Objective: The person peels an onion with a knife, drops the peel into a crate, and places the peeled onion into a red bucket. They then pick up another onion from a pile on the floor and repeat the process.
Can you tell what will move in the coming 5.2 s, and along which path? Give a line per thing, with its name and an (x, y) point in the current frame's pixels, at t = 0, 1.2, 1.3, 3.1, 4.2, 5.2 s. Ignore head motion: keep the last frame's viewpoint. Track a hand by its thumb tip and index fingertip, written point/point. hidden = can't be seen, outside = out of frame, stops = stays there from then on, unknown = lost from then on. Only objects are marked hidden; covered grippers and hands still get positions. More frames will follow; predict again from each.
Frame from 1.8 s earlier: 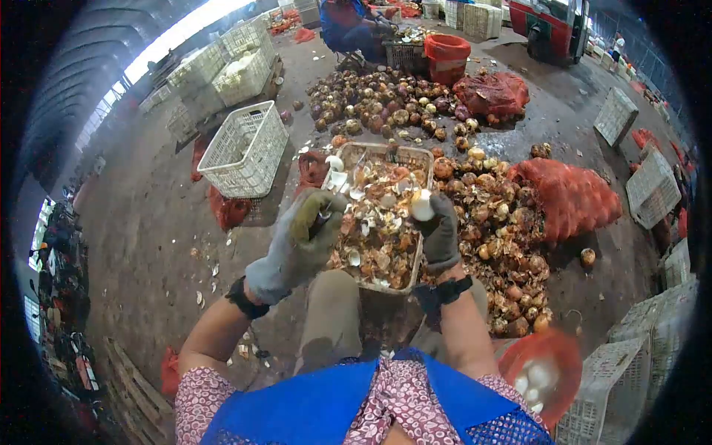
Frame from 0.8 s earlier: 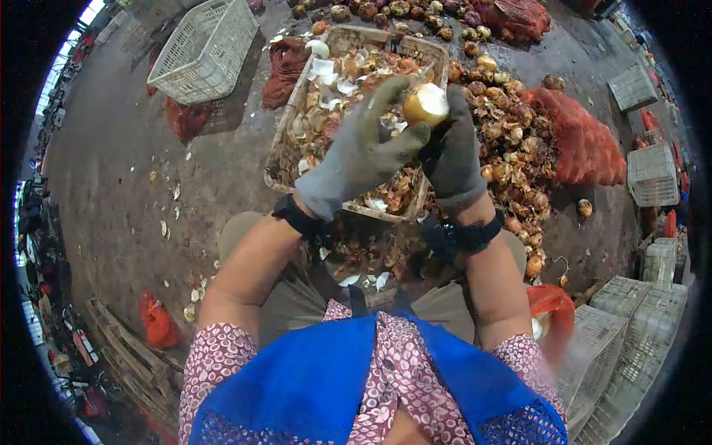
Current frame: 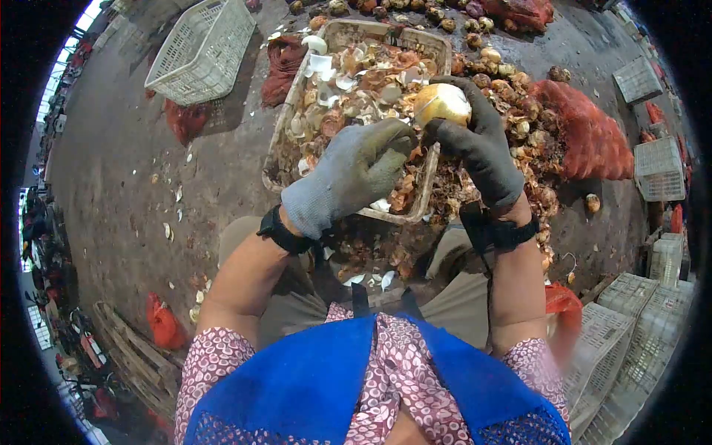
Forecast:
curved knife with wooden handle: hidden (387, 86) (366, 63) (325, 73) (370, 107) (361, 70)
yellow onion: (442, 107) (436, 89) (433, 90) (434, 99) (410, 104) (414, 107)
left hand: (402, 151)/(407, 146) (396, 110)/(401, 123) (388, 95)/(391, 101) (349, 69)/(332, 54) (384, 119)/(399, 84) (373, 87)/(372, 49)
right hand: (434, 124)/(435, 85) (448, 88)/(432, 68) (441, 90)/(429, 71) (457, 106)/(423, 71) (401, 107)/(403, 87) (419, 107)/(409, 80)

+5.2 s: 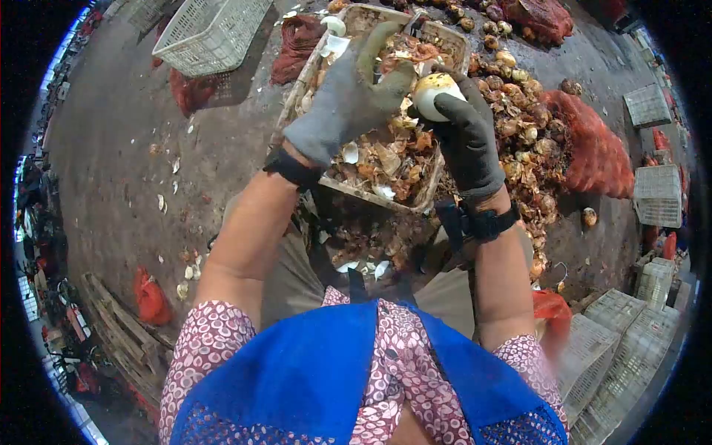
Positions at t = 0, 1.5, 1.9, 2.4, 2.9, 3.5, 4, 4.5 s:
curved knife with wooden handle: (389, 53) (406, 105) (406, 121) (426, 131) (442, 131) (398, 49) (397, 104) (413, 117)
yellow onion: (438, 97) (607, 245) hidden hidden hidden hidden hidden hidden
reddish-brown onion: hidden hidden (517, 224) (517, 224) (510, 196) (446, 82) (421, 96) (424, 103)
left hand: (400, 72)/(403, 34) (394, 119)/(398, 94) (400, 132)/(397, 112) (421, 136)/(432, 118) (432, 133)/(454, 114) (447, 60)/(452, 77) (380, 113)/(395, 84) (392, 125)/(395, 103)
right hand: (445, 97)/(436, 70) (614, 246)/(610, 225) (567, 335)/(576, 335) (526, 211)/(530, 210) (505, 195)/(503, 193) (447, 109)/(461, 57) (428, 113)/(428, 75) (421, 118)/(429, 80)

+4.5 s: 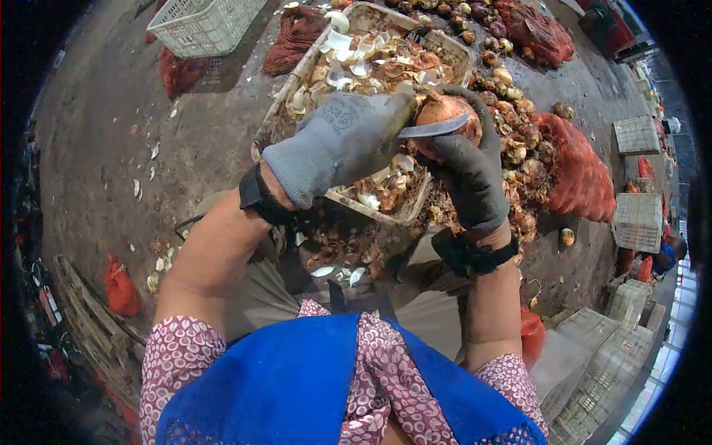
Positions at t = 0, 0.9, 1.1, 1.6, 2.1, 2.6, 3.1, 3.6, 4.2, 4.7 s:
curved knife with wooden handle: (421, 131) (398, 91) (398, 67) (365, 44) (397, 82) (424, 121) (417, 124) (408, 120) (367, 57) (380, 75)
reddish-brown onion: (447, 125) (436, 133) (430, 136) (447, 79) (479, 107) (469, 113) (461, 134) (470, 155) (430, 119) (501, 115)
left hand: (397, 137)/(403, 113) (408, 128)/(412, 113) (412, 100)/(421, 101) (402, 85)/(418, 74) (409, 109)/(414, 82) (398, 149)/(403, 120) (393, 131)/(399, 103) (419, 155)/(420, 146) (413, 94)/(405, 109) (399, 90)/(392, 74)
right hand: (436, 138)/(447, 95) (428, 156)/(434, 86) (412, 161)/(438, 70) (448, 90)/(441, 67) (480, 123)/(484, 82) (447, 132)/(478, 81) (467, 138)/(453, 97) (475, 160)/(448, 108) (441, 129)/(432, 94) (488, 118)/(482, 89)

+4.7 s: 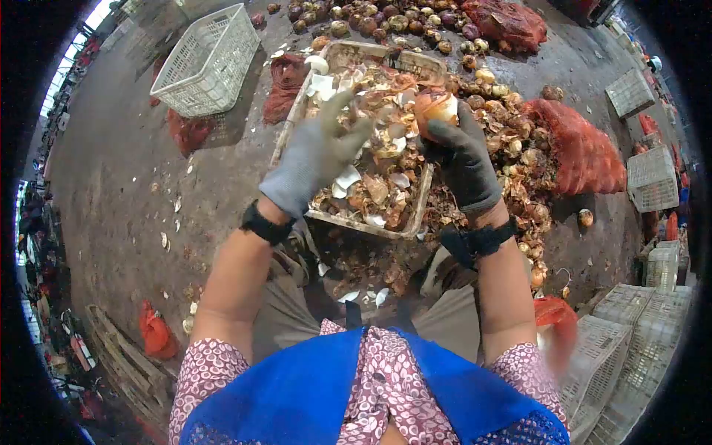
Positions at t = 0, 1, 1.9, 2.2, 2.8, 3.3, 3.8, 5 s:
curved knife with wooden handle: (339, 110) (365, 130) (359, 129) (365, 123) (357, 120) (341, 102) (325, 82) (341, 83)
reddish-brown onion: (436, 112) (390, 106) (391, 111) (390, 118) (387, 131) (381, 133) (400, 133) (413, 124)
left hand: (360, 118)/(353, 106) (360, 142)/(355, 104) (346, 146)/(341, 128) (372, 157)/(373, 158) (365, 138)/(377, 119) (367, 158)/(387, 111) (360, 117)/(370, 97) (382, 116)/(380, 116)
right hand: (434, 119)/(429, 96) (395, 109)/(383, 102) (379, 117)/(382, 110) (390, 122)/(386, 99) (389, 130)/(379, 115) (375, 142)/(366, 127) (406, 142)/(390, 110) (415, 124)/(408, 110)

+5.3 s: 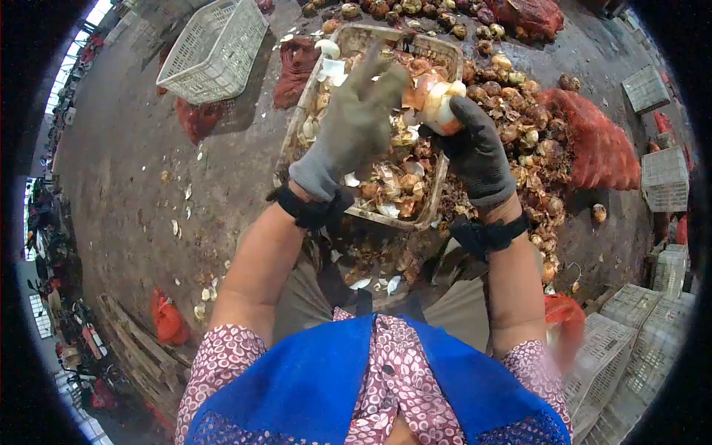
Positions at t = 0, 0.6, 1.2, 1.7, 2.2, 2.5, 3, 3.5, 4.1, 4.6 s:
curved knife with wooden handle: (369, 65) (401, 106) (409, 126) (416, 140) (410, 134) (406, 124) (399, 107) (395, 89) (382, 81) (352, 69)
reddish-brown onion: (445, 108) (431, 127) (440, 126) (436, 130) (446, 131) (434, 145) (428, 144) (433, 131) (442, 116) (459, 120)
left hand: (399, 100)/(392, 80) (404, 135)/(418, 121) (395, 143)/(393, 125) (403, 141)/(406, 110) (403, 129)/(407, 100) (380, 118)/(372, 99) (417, 131)/(423, 123) (410, 113)/(412, 102) (416, 111)/(418, 108) (385, 103)/(398, 85)
right hand: (462, 100)/(442, 92) (442, 110)/(424, 110) (439, 124)/(437, 111) (440, 135)/(435, 115) (455, 135)/(440, 111) (439, 147)/(427, 124) (416, 157)/(420, 134) (445, 129)/(430, 116) (466, 122)/(441, 112) (485, 110)/(447, 95)

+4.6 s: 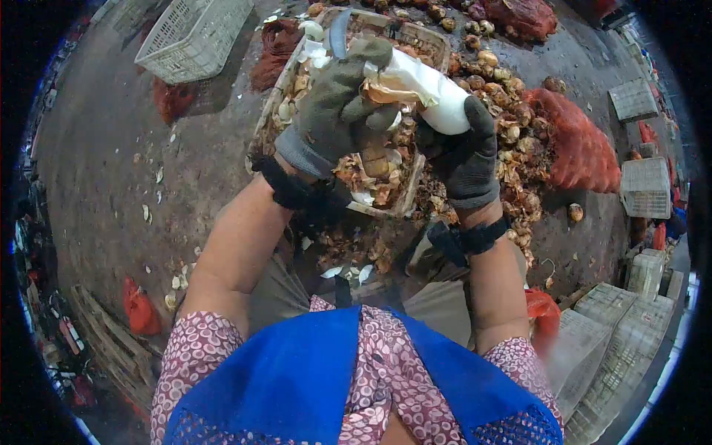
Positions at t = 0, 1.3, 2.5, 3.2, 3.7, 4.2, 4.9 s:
curved knife with wooden handle: (339, 44) (393, 116) (339, 57) (303, 40) (389, 96) (365, 62) (328, 122)
reddish-brown onion: (447, 107) (419, 143) (411, 118) (436, 104) (413, 117) (431, 129) (552, 333)
left hand: (371, 83)/(387, 66) (407, 154)/(421, 125) (379, 77)/(381, 71) (335, 46)/(343, 58) (402, 123)/(411, 80) (379, 96)/(372, 73) (321, 55)/(336, 54)
right hand: (477, 98)/(436, 81) (404, 169)/(400, 127) (415, 124)/(398, 93) (471, 114)/(426, 83) (403, 134)/(408, 101) (449, 135)/(420, 98) (542, 335)/(557, 320)

